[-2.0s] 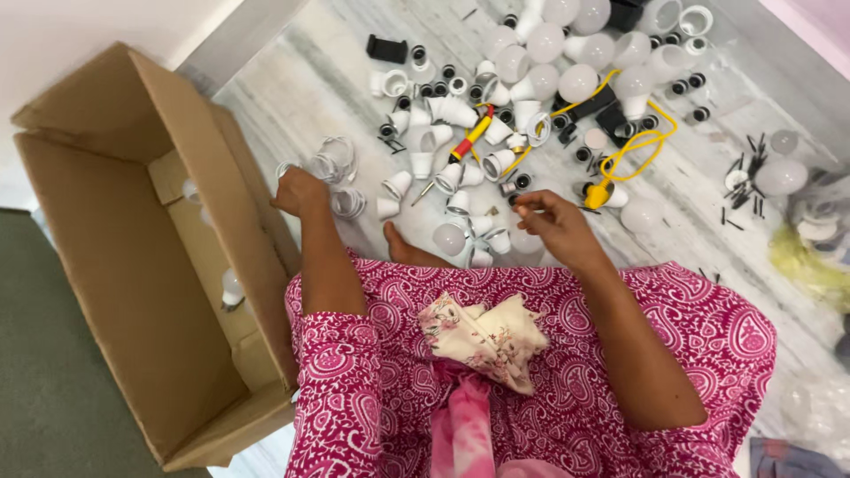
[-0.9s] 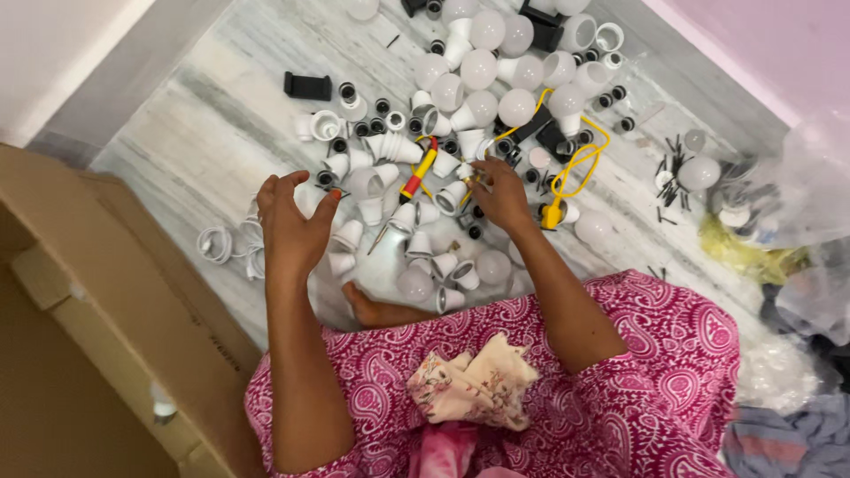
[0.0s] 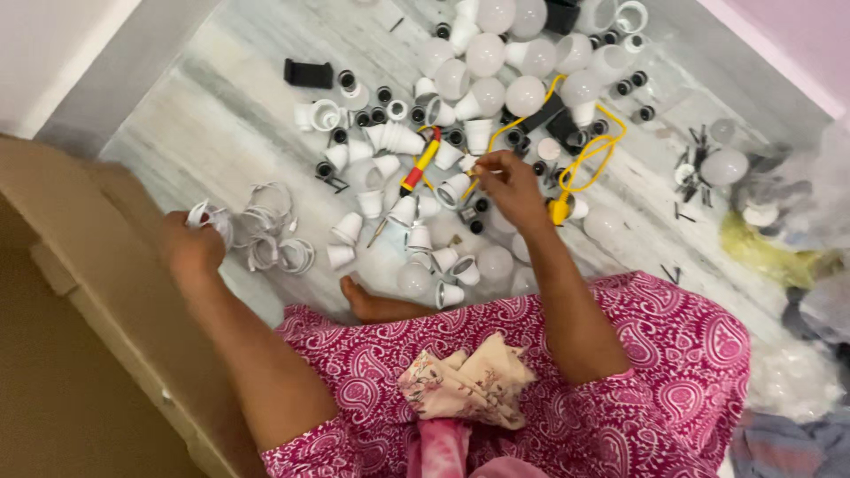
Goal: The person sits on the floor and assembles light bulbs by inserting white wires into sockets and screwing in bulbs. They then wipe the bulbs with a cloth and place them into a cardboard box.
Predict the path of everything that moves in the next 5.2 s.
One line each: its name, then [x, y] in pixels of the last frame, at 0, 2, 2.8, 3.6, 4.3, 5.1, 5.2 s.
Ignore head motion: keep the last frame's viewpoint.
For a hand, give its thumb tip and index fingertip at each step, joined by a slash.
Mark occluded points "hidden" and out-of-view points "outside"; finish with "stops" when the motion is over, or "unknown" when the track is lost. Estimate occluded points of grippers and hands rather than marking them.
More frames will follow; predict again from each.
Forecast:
red and yellow soldering iron: [418, 167] [572, 254] [402, 181] [566, 202] [807, 139] [724, 117] [713, 118]
coiled white cable: [209, 220] [236, 241] stops
left hand: [206, 222]/[191, 210] [527, 301]/[493, 224] [416, 232]/[429, 217] [507, 275]/[473, 231] [457, 249]/[450, 229] stops
right hand: [482, 170]/[483, 163] outside [829, 223]/[829, 204] [600, 218]/[598, 188] [799, 139]/[804, 135] [721, 116]/[732, 114] [708, 118]/[716, 115]

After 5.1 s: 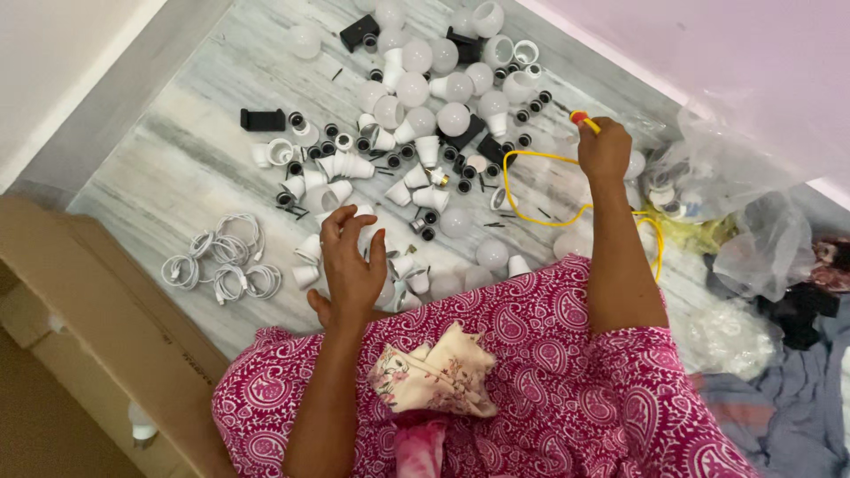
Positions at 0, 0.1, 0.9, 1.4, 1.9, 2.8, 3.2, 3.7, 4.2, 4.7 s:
red and yellow soldering iron: [583, 121] [576, 123] [641, 182] [684, 221] [669, 210] [635, 230] stops
white plastic bulb housing: [518, 266] [518, 266] [518, 266] [518, 266] [508, 262] [492, 255] [468, 207] hidden hidden hidden
frosted bulb dome: [571, 248] [571, 248] [571, 248] [571, 248] [571, 248] [550, 249] [543, 249] hidden hidden hidden
left hand: [378, 234]/[371, 220] [378, 233]/[372, 222] [458, 300]/[472, 279] [451, 261]/[460, 248] [510, 269]/[533, 264] [488, 250]/[492, 245] [479, 216]/[467, 191] [389, 153]/[361, 129] [310, 207]/[290, 192] [325, 224]/[307, 206]

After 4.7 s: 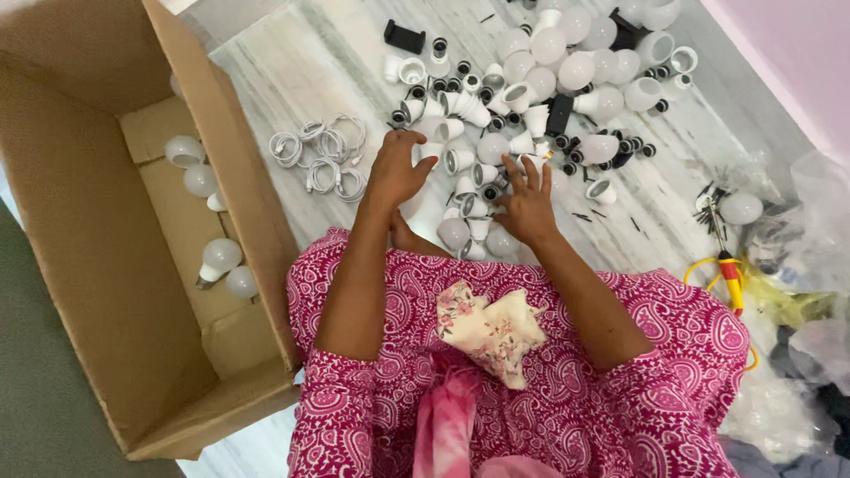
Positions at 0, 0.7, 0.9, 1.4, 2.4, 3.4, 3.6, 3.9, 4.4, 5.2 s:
cream floral cloth: [489, 329] [489, 329] [489, 329] [506, 336] [641, 188] [548, 200] [537, 205] [590, 193] [615, 187] [510, 249]
frosted bulb dome: [454, 232] [454, 232] [454, 232] [454, 232] [460, 242] [486, 168] [482, 175] [457, 171] [462, 176] [506, 200]
left hand: [432, 161]/[421, 138] [433, 174]/[421, 154] [429, 180]/[419, 160] [458, 211]/[452, 193] [470, 265]/[450, 223] [472, 142]/[494, 159] [470, 148]/[489, 162] [451, 142]/[472, 154] [455, 145]/[473, 158] [500, 178]/[506, 193]
right hand: [496, 220]/[496, 208] [691, 203]/[699, 200] [761, 240]/[765, 240] [475, 344]/[484, 327] [702, 172]/[679, 156] [569, 192]/[566, 173] [574, 183]/[551, 175] [643, 169]/[611, 153] [678, 166]/[646, 146] [511, 241]/[500, 225]

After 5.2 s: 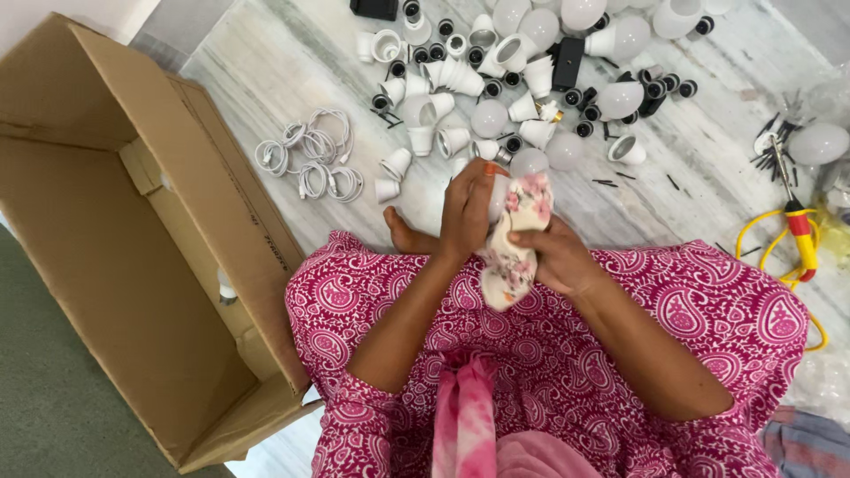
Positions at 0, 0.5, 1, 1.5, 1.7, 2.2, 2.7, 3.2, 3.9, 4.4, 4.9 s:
cream floral cloth: [521, 236] [519, 243] [512, 250] [518, 244] [512, 240] [536, 198] [563, 189] [553, 187] [567, 232] [567, 239] [556, 191]
frosted bulb dome: [497, 197] [510, 177] [500, 187] [505, 176] [494, 192] [476, 196] [430, 162] [483, 184] [548, 210] [541, 210] [418, 148]
left hand: [489, 169]/[503, 181] [504, 203]/[517, 146] [502, 195]/[524, 146] [500, 186]/[517, 144] [504, 197]/[516, 150] [472, 180]/[477, 163] [410, 141]/[430, 136] [526, 218]/[539, 205] [545, 227]/[548, 219] [537, 233]/[548, 222] [434, 150]/[439, 147]
right hand: [516, 233]/[504, 212] [541, 225]/[534, 186] [541, 229]/[522, 190] [538, 221]/[527, 185] [510, 237]/[499, 216] [568, 181]/[546, 169] [590, 168]/[565, 152] [555, 189]/[540, 171] [576, 169]/[550, 162] [573, 174]/[551, 170] [587, 166]/[569, 156]

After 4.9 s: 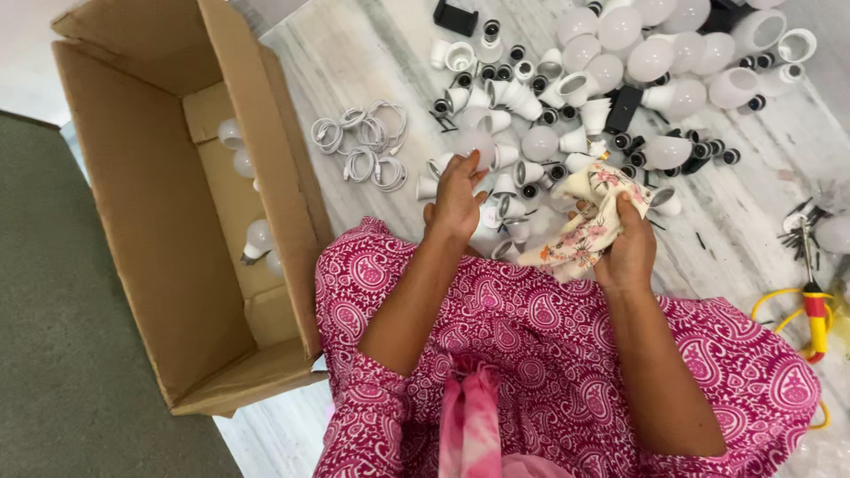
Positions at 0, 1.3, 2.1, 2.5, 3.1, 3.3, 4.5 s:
cream floral cloth: [591, 215] [606, 216] [649, 203] [645, 205] [577, 240] [585, 254] [615, 204]
frosted bulb dome: [474, 149] [220, 182] stops
frosted bulb dome: [473, 121] [473, 121] [470, 104] [469, 96] [570, 224] [577, 213] [536, 193]
left hand: [479, 157]/[482, 156] [437, 205]/[420, 159] [455, 128]/[457, 123] [469, 127]/[465, 118] [566, 245]/[570, 233] [566, 239]/[573, 226] [547, 211]/[540, 158]
right hand: [626, 196]/[609, 185] [650, 188]/[624, 174] [706, 187]/[679, 164] [698, 190]/[674, 171] [604, 207]/[586, 192] [611, 195]/[585, 192] [617, 204]/[636, 183]

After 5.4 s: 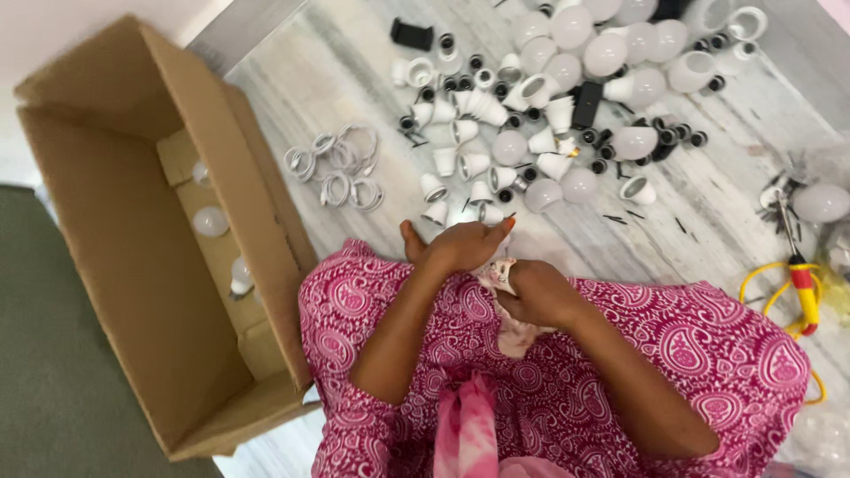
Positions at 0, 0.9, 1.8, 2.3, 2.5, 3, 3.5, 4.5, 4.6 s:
cream floral cloth: [511, 305] [536, 277] [527, 278] [544, 246] [522, 286] [520, 292] [526, 294] [554, 249] [546, 225]
frosted bulb dome: [497, 248] [527, 211] [512, 212] [493, 201] [507, 230] [522, 220] [512, 233] [540, 213] hidden
left hand: [510, 219]/[497, 234] [531, 211]/[550, 175] [511, 199]/[517, 194] [490, 187]/[504, 179] [512, 201]/[518, 210] [512, 216]/[532, 192] [521, 231]/[544, 197] [532, 231]/[541, 212] [532, 229]/[542, 204]
right hand: [499, 295]/[500, 286] [536, 262]/[530, 241] [526, 264]/[515, 237] [545, 252]/[536, 228] [512, 285]/[500, 266] [515, 276]/[504, 256] [532, 267]/[514, 236] [535, 248]/[536, 198] [527, 242]/[547, 191]

